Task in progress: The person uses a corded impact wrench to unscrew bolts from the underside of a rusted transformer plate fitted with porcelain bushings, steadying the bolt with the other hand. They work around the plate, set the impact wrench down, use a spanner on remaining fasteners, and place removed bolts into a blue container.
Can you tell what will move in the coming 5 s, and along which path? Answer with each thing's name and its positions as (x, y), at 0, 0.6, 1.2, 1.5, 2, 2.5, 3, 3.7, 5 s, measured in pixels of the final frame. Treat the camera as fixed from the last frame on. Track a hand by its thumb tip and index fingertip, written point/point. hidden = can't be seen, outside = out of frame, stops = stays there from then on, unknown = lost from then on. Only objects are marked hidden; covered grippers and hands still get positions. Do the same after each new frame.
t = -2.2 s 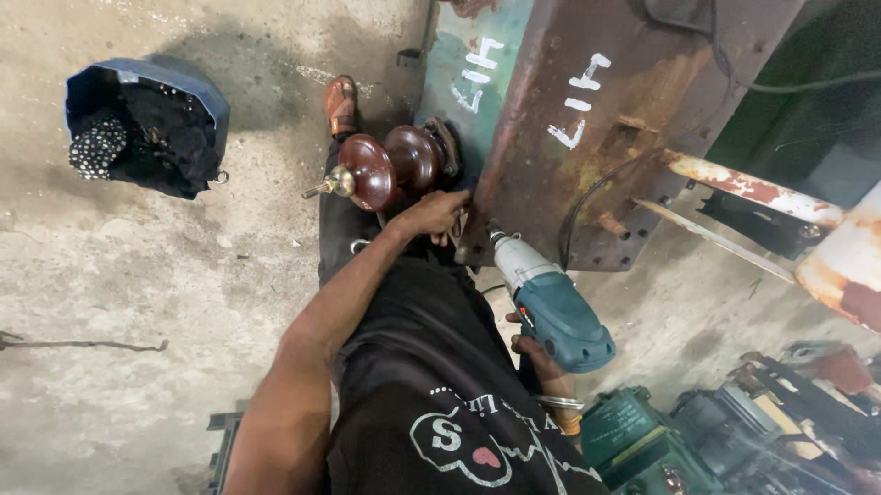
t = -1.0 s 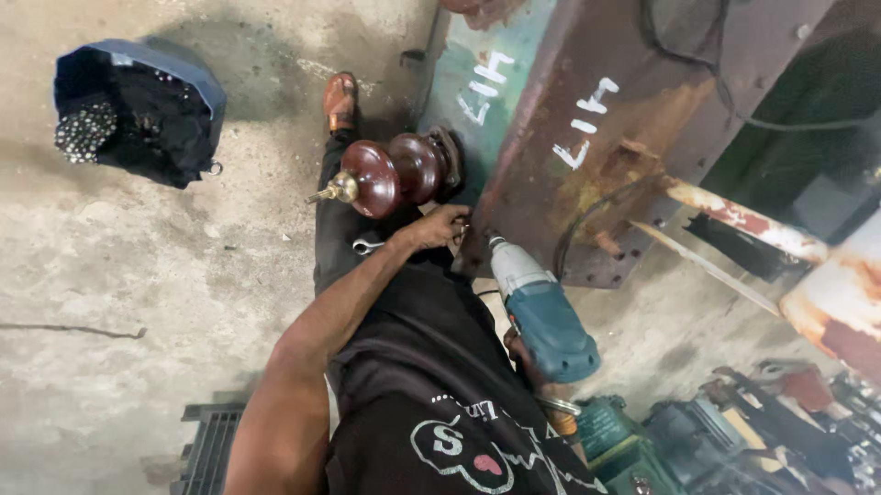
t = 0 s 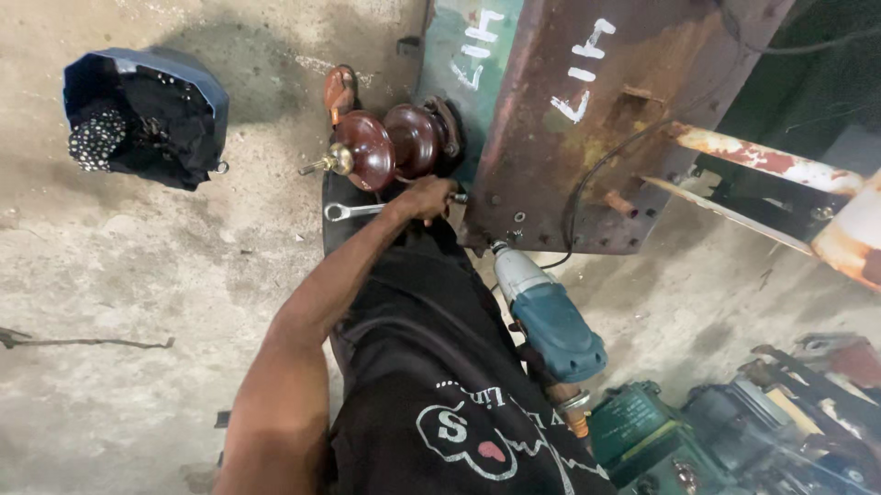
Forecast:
blue and silver corded impact wrench: (545, 311) (526, 313) (521, 314) (521, 315) (530, 308) (564, 344) (588, 281) (614, 251) (636, 227)
silver ring spanner: (394, 206) (401, 228) (400, 230) (399, 229) (404, 217) (396, 217) (411, 305) (504, 258) (520, 239)
left hand: (448, 208)/(453, 202) (458, 221)/(470, 218) (453, 226)/(467, 224) (454, 229)/(469, 227) (457, 222)/(464, 228) (443, 221)/(455, 217) (447, 278)/(458, 250) (514, 220)/(517, 208) (535, 201)/(539, 184)
right hand: (517, 334)/(522, 323) (512, 343)/(516, 330) (513, 347)/(517, 334) (507, 343)/(511, 330) (514, 343)/(518, 329) (528, 340)/(531, 326) (560, 304)/(559, 288) (602, 288)/(599, 267) (646, 267)/(639, 243)

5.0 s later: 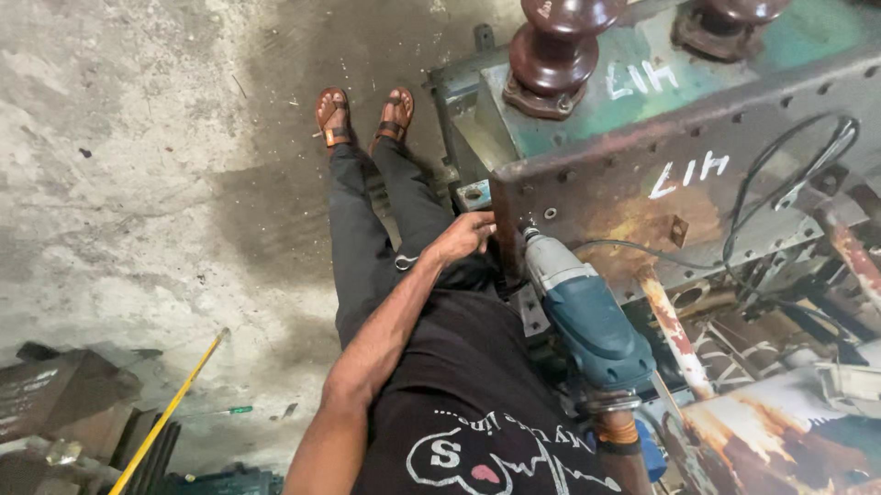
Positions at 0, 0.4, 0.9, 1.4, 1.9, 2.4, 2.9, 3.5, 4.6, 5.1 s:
blue and silver corded impact wrench: (582, 311) (577, 302) (598, 353) (564, 335) (558, 333) (555, 332) (541, 332) (536, 370) (544, 444) (527, 449)
silver ring spanner: (446, 245) (444, 241) (433, 249) (439, 240) (438, 240) (433, 253) (430, 254) (422, 236) (411, 257) (454, 288)
left hand: (496, 228)/(511, 221) (494, 222)/(509, 216) (485, 233)/(495, 228) (497, 231)/(502, 225) (491, 241)/(498, 239) (475, 248)/(482, 252) (477, 246)/(486, 248) (472, 231)/(479, 233) (449, 279)/(459, 275) (485, 321)/(486, 319)
right hand: (558, 348)/(570, 326) (577, 341)/(587, 320) (557, 381)/(567, 358) (528, 361)/(540, 340) (532, 357)/(539, 336) (530, 357)/(535, 339) (544, 358)/(547, 343) (531, 391)/(537, 375) (501, 439)/(533, 430) (488, 444)/(508, 434)

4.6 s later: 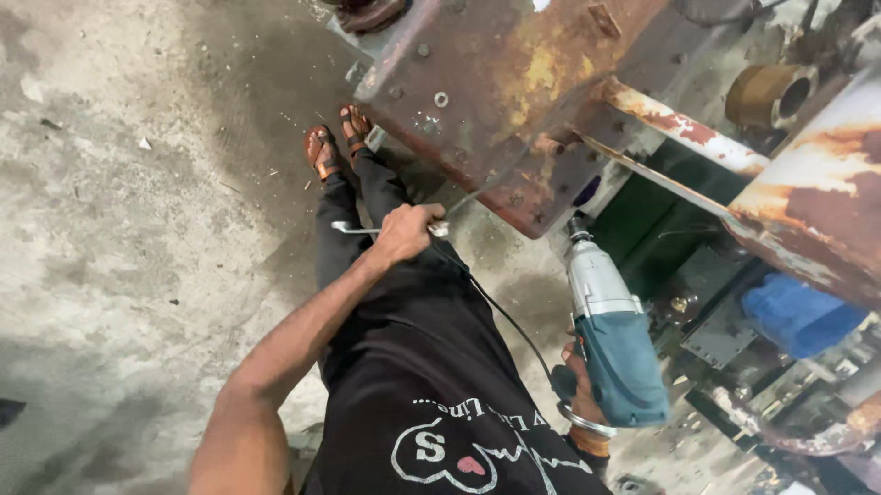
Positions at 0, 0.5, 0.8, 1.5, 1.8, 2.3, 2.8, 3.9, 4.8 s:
blue and silver corded impact wrench: (613, 331) (609, 347) (569, 271) (533, 243) (562, 237) (551, 261) stops
silver ring spanner: (390, 230) (464, 237) (411, 249) (422, 212) (418, 218) (421, 222) (420, 223) (417, 217) (421, 228)
left hand: (436, 229)/(446, 220) (512, 250)/(513, 248) (450, 238)/(445, 239) (448, 182)/(453, 177) (465, 192)/(471, 194) (468, 200)/(477, 204) (466, 203)/(475, 206) (464, 201)/(474, 202) (464, 211)/(472, 205)
right hand: (563, 349)/(594, 324) (565, 362)/(580, 342) (550, 305)/(557, 281) (517, 275)/(515, 261) (557, 275)/(553, 258) (529, 291)/(529, 281) stops

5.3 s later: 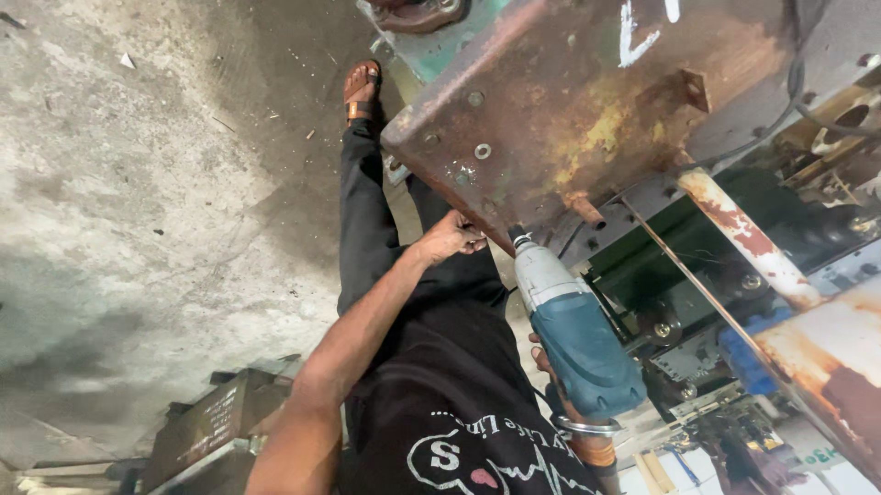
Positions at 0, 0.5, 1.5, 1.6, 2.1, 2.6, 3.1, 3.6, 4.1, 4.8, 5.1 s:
blue and silver corded impact wrench: (575, 326) (584, 324) (573, 324) (582, 319) (594, 321) (593, 322) (592, 322) (565, 328) (570, 311) (563, 332) (567, 324)
silver ring spanner: (438, 245) (430, 226) (445, 245) (450, 247) (430, 244) (423, 250) (423, 241) (420, 245) (411, 227) (445, 234) (446, 246)
left hand: (485, 233)/(492, 231) (478, 228)/(491, 224) (487, 230)/(497, 228) (488, 230)/(498, 228) (483, 231)/(493, 229) (469, 237)/(487, 222) (471, 237)/(489, 232) (469, 236)/(478, 234) (460, 216)/(463, 215) (477, 221)/(485, 213) (484, 230)/(496, 217)
right hand: (535, 347)/(539, 330) (556, 347)/(558, 331) (548, 350)/(551, 333) (549, 348)/(551, 331) (546, 350)/(549, 336) (548, 349)/(553, 332) (547, 347)/(551, 334) (545, 353)/(550, 344) (546, 338)/(551, 327) (541, 354)/(549, 340) (541, 349)/(551, 334)

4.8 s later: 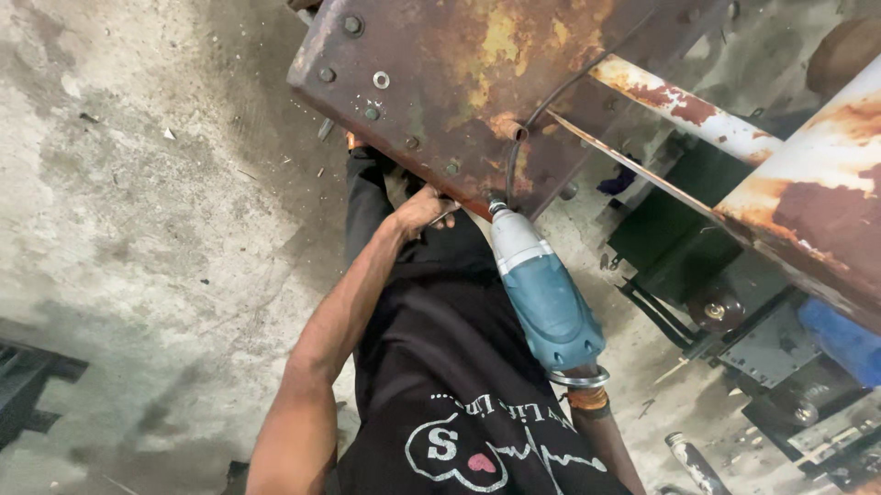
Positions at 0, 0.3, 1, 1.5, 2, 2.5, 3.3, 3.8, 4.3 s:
blue and silver corded impact wrench: (542, 286) (539, 273) (565, 264) (535, 275) (561, 274) (528, 287) (479, 44) (470, 37) (470, 37)
silver ring spanner: (428, 223) (426, 230) (427, 238) (426, 241) (427, 241) (423, 217) (243, 303) (257, 278) (230, 371)
left hand: (456, 204)/(465, 197) (459, 207)/(471, 195) (467, 217)/(480, 216) (471, 221)/(481, 221) (471, 218)/(481, 215) (460, 203)/(471, 196) (271, 251)/(275, 237) (281, 222)/(281, 203) (233, 323)/(223, 303)
right hand: (520, 312)/(528, 296) (517, 304)/(524, 286) (536, 302)/(537, 291) (525, 312)/(526, 304) (533, 315)/(532, 303) (523, 303)/(530, 275) (507, 85)/(528, 18) outside unknown

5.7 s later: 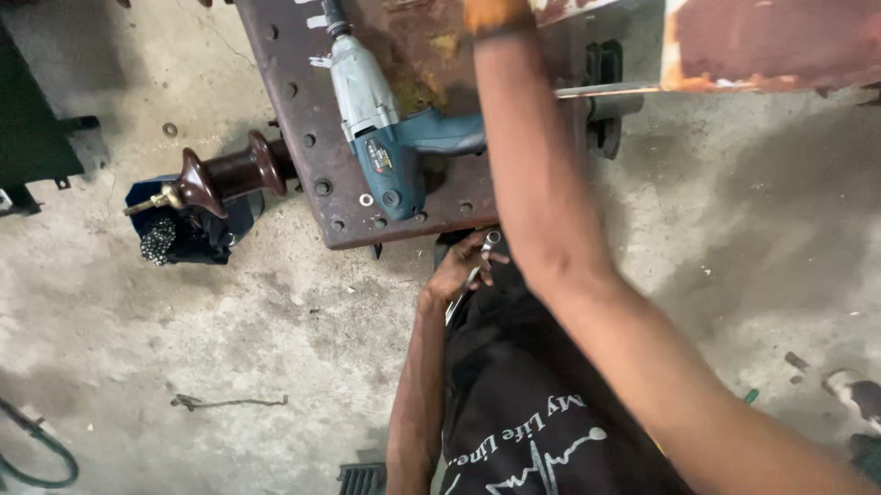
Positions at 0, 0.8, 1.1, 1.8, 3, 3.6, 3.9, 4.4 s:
silver ring spanner: (469, 281) (481, 266) (480, 263) (500, 269) (461, 275) (442, 273) (432, 235) (443, 221)
silver open-ended spanner: hidden (546, 233) (509, 244) (546, 240) (569, 288) (514, 299) (524, 360) (517, 265)
left hand: (486, 253)/(493, 234) (483, 215)/(488, 213) (489, 217)/(495, 218) (490, 207)/(493, 209) (480, 232)/(484, 238) (479, 238)/(479, 229) (475, 210)/(479, 194) (496, 188)/(500, 172)

